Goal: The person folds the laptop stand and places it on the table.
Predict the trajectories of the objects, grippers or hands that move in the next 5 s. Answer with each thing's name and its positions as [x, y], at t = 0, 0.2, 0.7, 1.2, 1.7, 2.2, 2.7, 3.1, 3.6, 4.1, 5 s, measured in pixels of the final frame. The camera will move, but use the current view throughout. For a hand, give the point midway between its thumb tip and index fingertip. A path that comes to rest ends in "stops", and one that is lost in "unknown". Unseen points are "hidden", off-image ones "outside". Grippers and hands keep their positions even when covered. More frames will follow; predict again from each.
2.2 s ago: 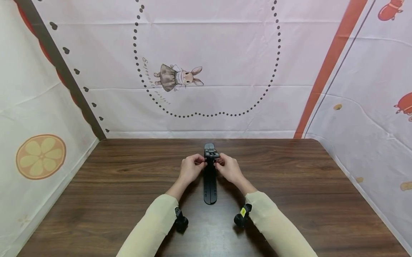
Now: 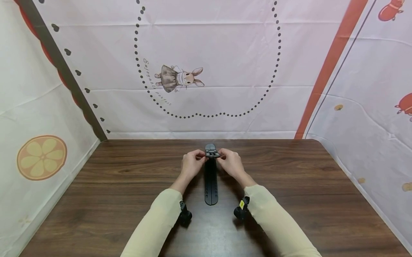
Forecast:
left hand: [205, 157] [205, 156] [203, 154] [203, 152] [204, 153] [205, 156] [204, 160] [204, 163] [203, 164] stops
right hand: [214, 158] [215, 158] [216, 156] [216, 153] [215, 154] [214, 157] [213, 161] [213, 163] [213, 164] [214, 165] [214, 168]

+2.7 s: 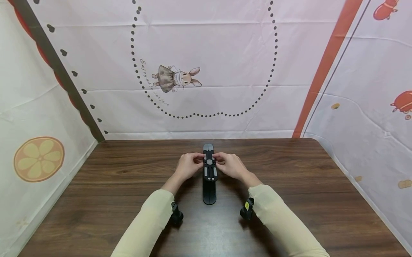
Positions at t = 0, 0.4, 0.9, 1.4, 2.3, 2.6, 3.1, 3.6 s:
left hand: [202, 160] [202, 162] [202, 164] [201, 165] [201, 167] stops
right hand: [211, 160] [211, 163] [211, 164] [212, 165] [212, 167] stops

